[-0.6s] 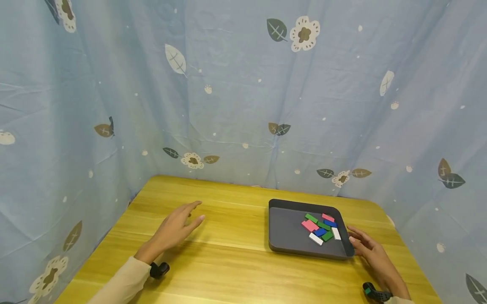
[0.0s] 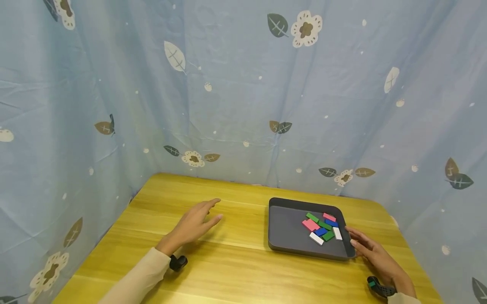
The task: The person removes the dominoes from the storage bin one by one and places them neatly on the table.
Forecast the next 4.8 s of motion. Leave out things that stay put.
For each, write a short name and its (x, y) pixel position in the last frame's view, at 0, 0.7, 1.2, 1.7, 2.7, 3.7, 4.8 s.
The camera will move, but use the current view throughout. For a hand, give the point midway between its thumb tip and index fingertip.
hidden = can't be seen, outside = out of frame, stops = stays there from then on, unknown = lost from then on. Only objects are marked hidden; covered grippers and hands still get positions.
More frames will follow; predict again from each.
left hand: (219, 209) (262, 207) (281, 216) (298, 217) (312, 235) (314, 244) (312, 242)

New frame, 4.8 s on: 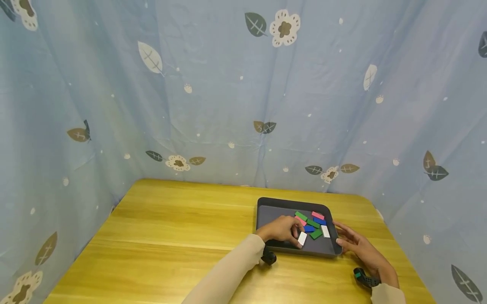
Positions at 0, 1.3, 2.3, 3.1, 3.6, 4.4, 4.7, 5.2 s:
white domino: (302, 238) (265, 214) (210, 215) (197, 214) (189, 213) (180, 215) (175, 216) (175, 213)
left hand: (301, 241) (264, 216) (209, 217) (196, 216) (188, 215) (178, 217) (173, 218) (174, 216)

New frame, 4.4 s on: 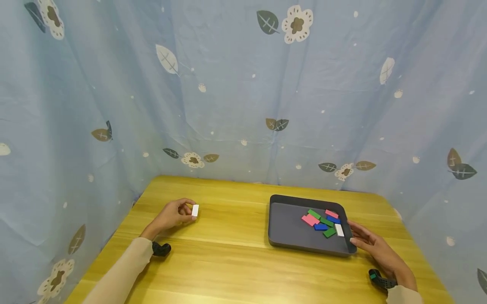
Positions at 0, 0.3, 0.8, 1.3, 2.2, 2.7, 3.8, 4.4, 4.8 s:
left hand: (193, 212) (188, 213) (189, 211) (192, 207) (192, 208) (193, 206) (234, 199) (265, 203) (281, 207)

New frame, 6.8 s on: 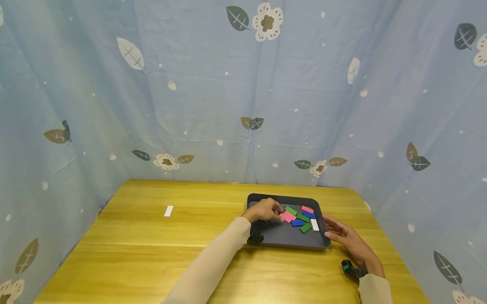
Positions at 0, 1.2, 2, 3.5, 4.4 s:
pink domino: (286, 219) (286, 226) (284, 227) (267, 205) (232, 203)
left hand: (281, 217) (283, 228) (282, 229) (266, 207) (230, 205)

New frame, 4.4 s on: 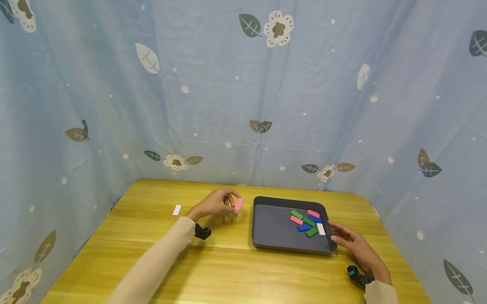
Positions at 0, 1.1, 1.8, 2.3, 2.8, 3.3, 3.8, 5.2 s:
pink domino: (239, 204) (202, 205) (190, 208) (187, 209) stops
left hand: (237, 206) (199, 206) (188, 209) (185, 210) (184, 210) (196, 198) (219, 196) (286, 204)

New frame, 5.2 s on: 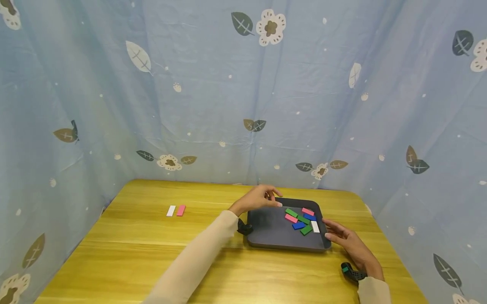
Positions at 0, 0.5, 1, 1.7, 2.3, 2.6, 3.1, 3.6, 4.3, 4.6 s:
pink domino: (291, 219) (291, 219) (291, 219) (289, 220) (290, 224) (289, 224) (289, 226) (286, 224) (278, 216) (274, 213)
left hand: (280, 202) (287, 211) (288, 220) (285, 223) (288, 224) (289, 225) (288, 226) (284, 225) (277, 218) (272, 215)

